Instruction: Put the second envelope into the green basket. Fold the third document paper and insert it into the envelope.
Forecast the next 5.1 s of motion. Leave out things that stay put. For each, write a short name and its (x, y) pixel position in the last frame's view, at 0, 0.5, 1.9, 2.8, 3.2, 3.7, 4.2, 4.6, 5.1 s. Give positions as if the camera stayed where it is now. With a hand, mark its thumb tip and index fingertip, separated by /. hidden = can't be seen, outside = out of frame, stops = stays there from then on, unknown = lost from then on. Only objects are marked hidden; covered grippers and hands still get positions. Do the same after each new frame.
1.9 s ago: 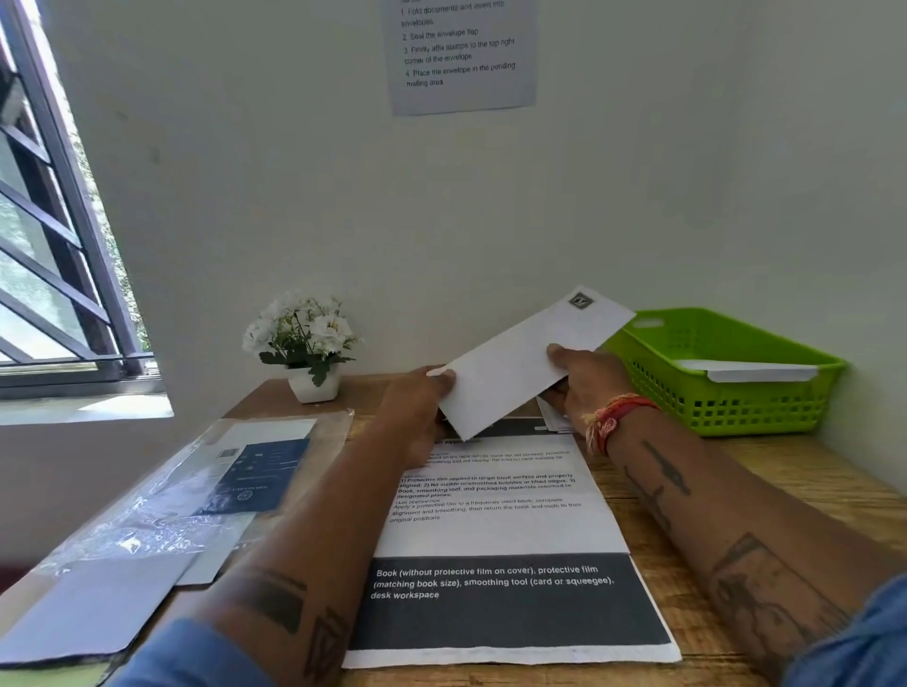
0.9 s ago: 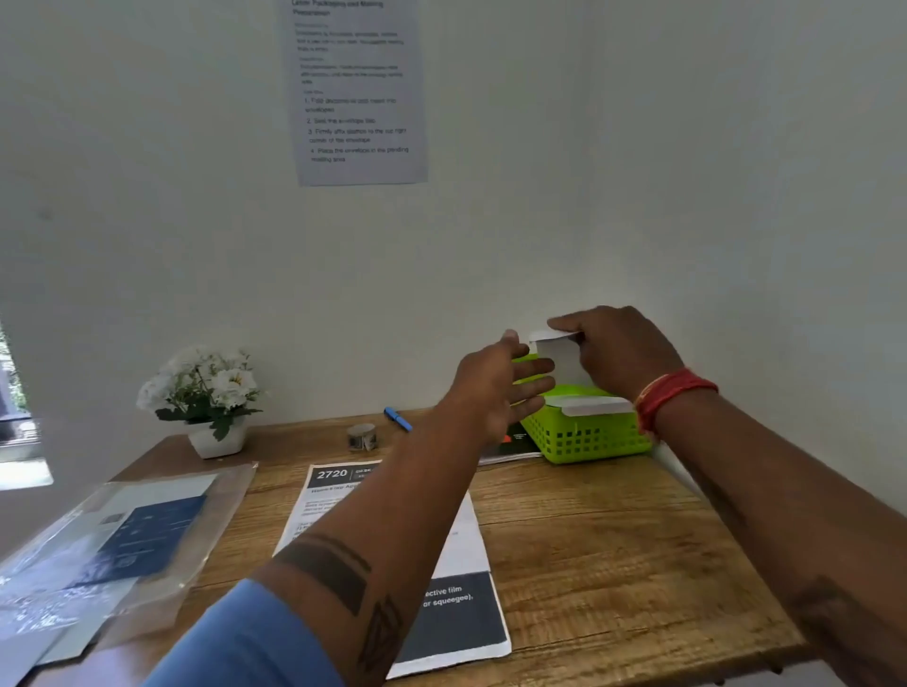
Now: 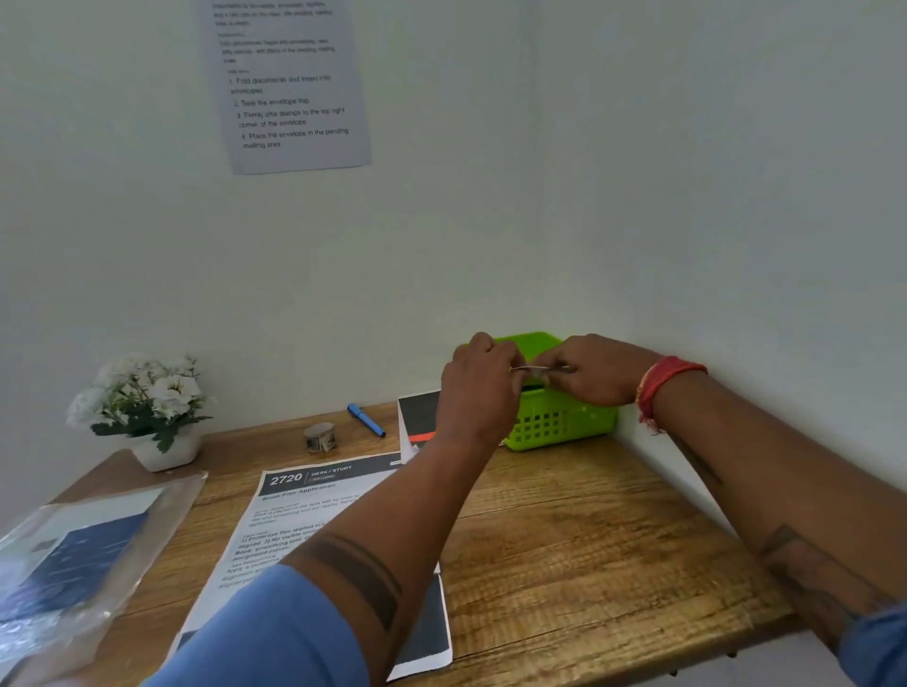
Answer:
white stamped envelope: (546, 368) (544, 388) stops
printed document paper: (291, 531) (291, 531) (325, 564) (318, 481) (309, 487) (287, 539) (264, 533) (262, 544) (267, 529)
left hand: (527, 368)/(519, 362) (513, 394)/(525, 381) (265, 480)/(236, 455) (309, 406)/(264, 369) (319, 406)/(283, 360) (325, 464)/(324, 462) (280, 441)/(291, 442) (315, 466)/(318, 458) (310, 472)/(324, 464)
right hand: (541, 373)/(521, 375) (562, 390)/(531, 389) (330, 464)/(340, 465) (396, 391)/(395, 392) (393, 416)/(389, 421) (349, 402)/(359, 439) (329, 475)/(325, 475) (329, 483)/(327, 480) (313, 475)/(333, 472)

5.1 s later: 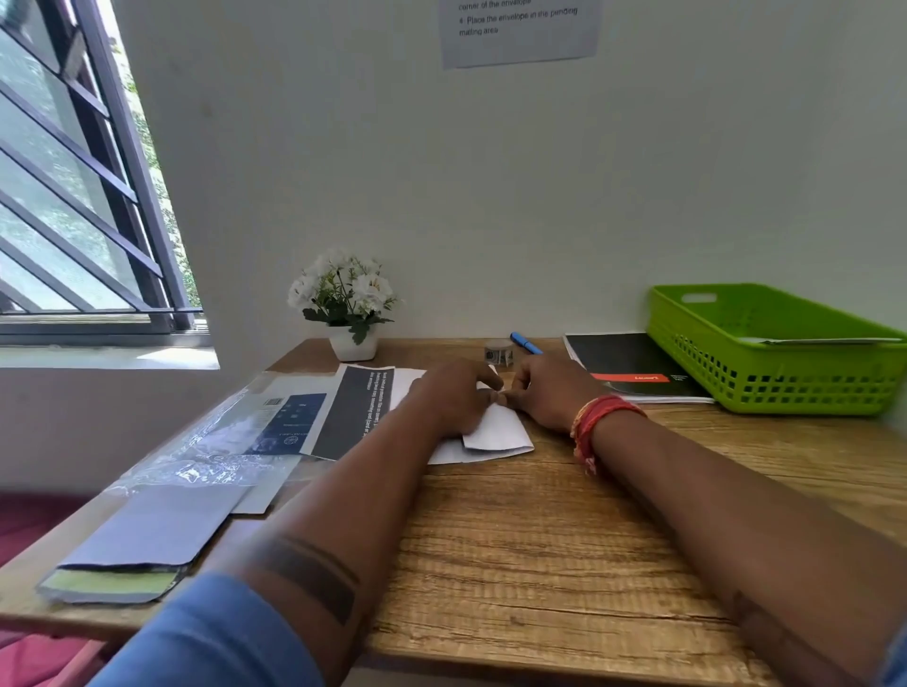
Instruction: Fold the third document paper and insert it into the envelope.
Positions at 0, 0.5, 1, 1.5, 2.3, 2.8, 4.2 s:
printed document paper: (468, 432) (481, 433) (484, 429) (488, 432) (501, 442) (481, 441) (482, 434)
left hand: (493, 388)/(504, 384) (491, 388)/(508, 382) (492, 389)/(505, 380) (483, 392)/(492, 383) (484, 402)/(508, 388) (497, 348)/(495, 370) (478, 397)/(487, 380)
right hand: (498, 392)/(515, 394) (507, 417)/(524, 413) (517, 413)/(519, 404) (519, 379)/(490, 377) (512, 366)/(516, 380) (522, 327)/(512, 345) (489, 389)/(502, 389)

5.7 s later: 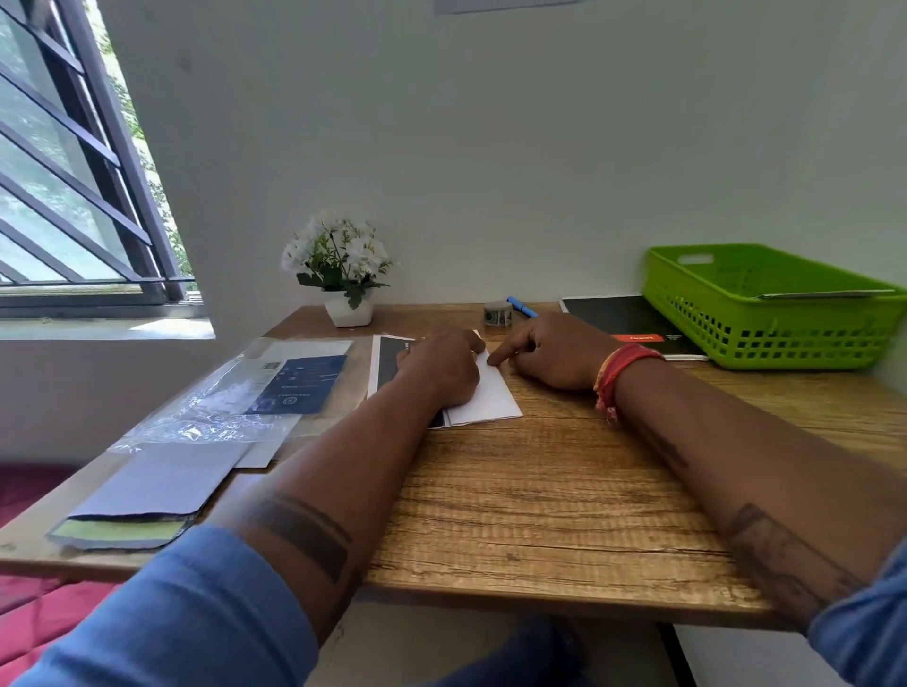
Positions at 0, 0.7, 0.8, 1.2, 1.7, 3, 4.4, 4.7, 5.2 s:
printed document paper: (482, 394) (481, 392) (483, 392) (496, 396) (509, 370) (469, 394) stops
left hand: (472, 359)/(483, 342) (471, 358)/(470, 330) (472, 357)/(471, 330) (490, 354)/(479, 325) (498, 303)/(490, 338) (451, 356)/(469, 338) (452, 356)/(468, 335) (452, 358)/(458, 340) (452, 354)/(459, 339)
right hand: (514, 354)/(483, 359) (493, 335)/(472, 332) (494, 335)/(478, 336) (489, 330)/(493, 337) (505, 288)/(502, 309) (466, 349)/(476, 348) (491, 406)/(497, 381) (489, 355)/(466, 357) (495, 336)/(462, 330)

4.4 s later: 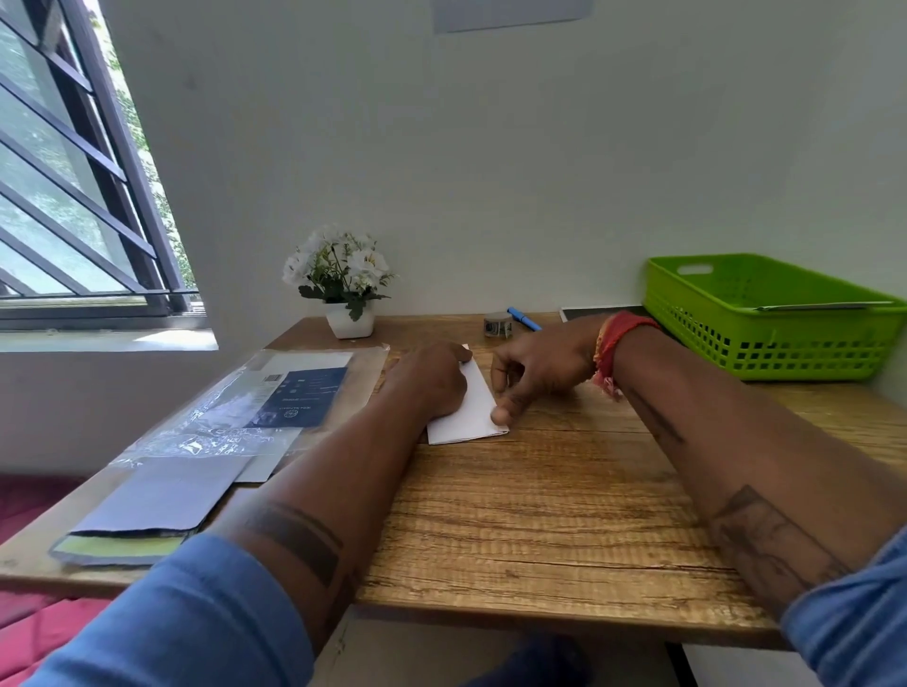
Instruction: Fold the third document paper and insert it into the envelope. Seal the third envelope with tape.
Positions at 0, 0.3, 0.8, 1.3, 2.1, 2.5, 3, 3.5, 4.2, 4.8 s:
printed document paper: (468, 404) (470, 403) (471, 404) (470, 405) (470, 406) (446, 428) stops
white envelope with yellow flap lining: (170, 484) (170, 484) (170, 484) (170, 484) (170, 484) (170, 484) (198, 454) (183, 474) (106, 332) (328, 386)
left hand: (452, 368)/(468, 346) (452, 370)/(459, 351) (452, 366)/(460, 351) (452, 365)/(460, 348) (462, 332)/(456, 332) (369, 348)/(371, 356) (95, 498)/(136, 480) (33, 563)/(111, 495) outside (353, 309)/(352, 289)
right hand: (490, 418)/(497, 393) (489, 367)/(466, 369) (495, 348)/(463, 341) (473, 372)/(477, 341) (482, 391)/(482, 371) (394, 392)/(395, 374) (171, 534)/(170, 501) (98, 628)/(139, 527) outside (429, 332)/(456, 351)

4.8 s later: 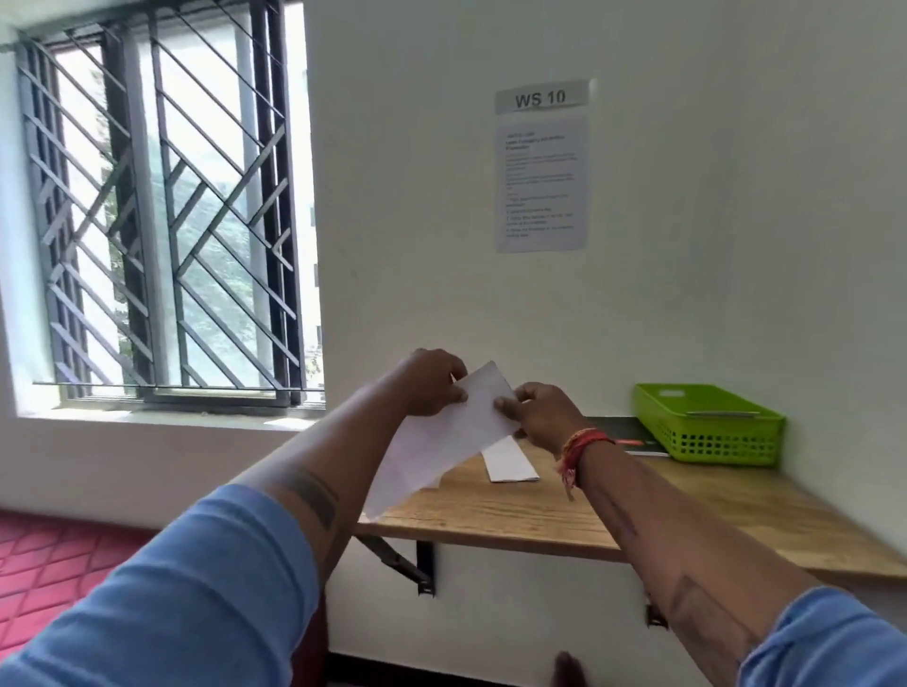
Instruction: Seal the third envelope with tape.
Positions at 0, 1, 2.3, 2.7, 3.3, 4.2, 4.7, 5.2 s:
printed document paper: (507, 458) (555, 471) (591, 500) (598, 496) (609, 429) (591, 473) (589, 475) (584, 479)
white envelope with yellow flap lining: (437, 436) (418, 488) (430, 489) (430, 488) (423, 490) (418, 491) stops
left hand: (465, 391)/(462, 384) (490, 507)/(513, 497) (526, 494)/(536, 488) (507, 500)/(536, 489) (525, 500)/(516, 488) (502, 497)/(518, 495) (520, 516)/(513, 489) (523, 513)/(511, 482)
right hand: (497, 402)/(508, 413) (552, 478)/(565, 493) (581, 483)/(607, 451) (624, 481)/(640, 475) (647, 445)/(657, 433) (625, 485)/(627, 472) (636, 491)/(631, 476) (630, 483)/(630, 472)

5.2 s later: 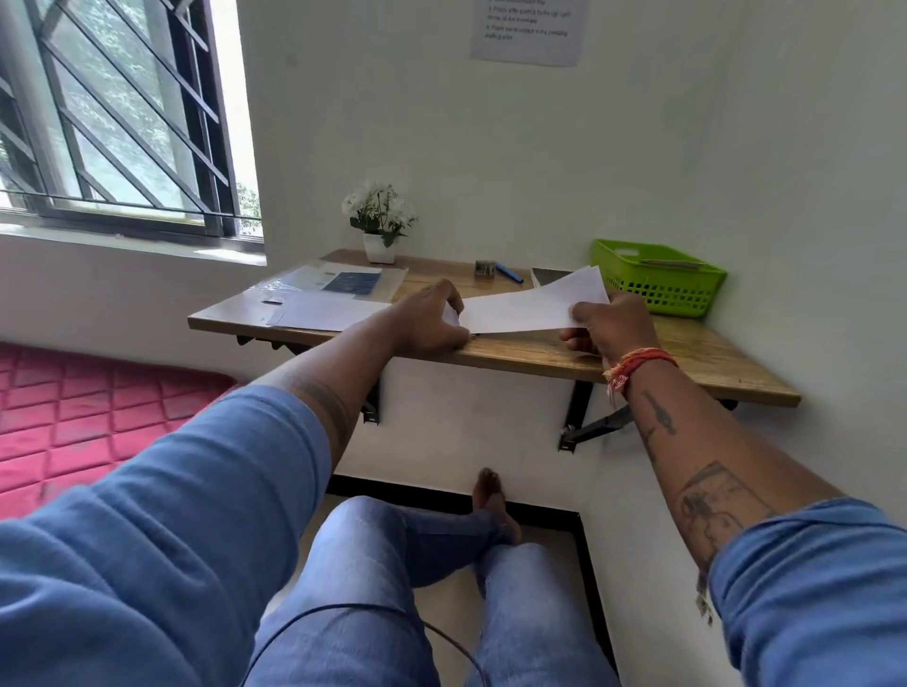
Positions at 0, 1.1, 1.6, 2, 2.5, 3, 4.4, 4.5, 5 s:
printed document paper: (531, 307) (493, 316) (506, 312) (512, 319) hidden hidden hidden hidden hidden
white envelope with yellow flap lining: (357, 312) (352, 315) (383, 324) (394, 322) (405, 320) stops
left hand: (467, 337)/(458, 308) (470, 339)/(471, 285) (500, 341)/(492, 281) (508, 341)/(504, 276) (520, 343)/(519, 271) (519, 338)/(508, 334) (471, 330)/(506, 339) (472, 328)/(506, 338) (499, 345)/(504, 341)
right hand: (574, 314)/(577, 304) (524, 316)/(516, 317) (516, 307)/(523, 305) (518, 306)/(524, 319) (523, 311)/(521, 318) (534, 310)/(529, 317) (501, 323)/(523, 311) (505, 333)/(527, 313) (504, 351)/(501, 335)

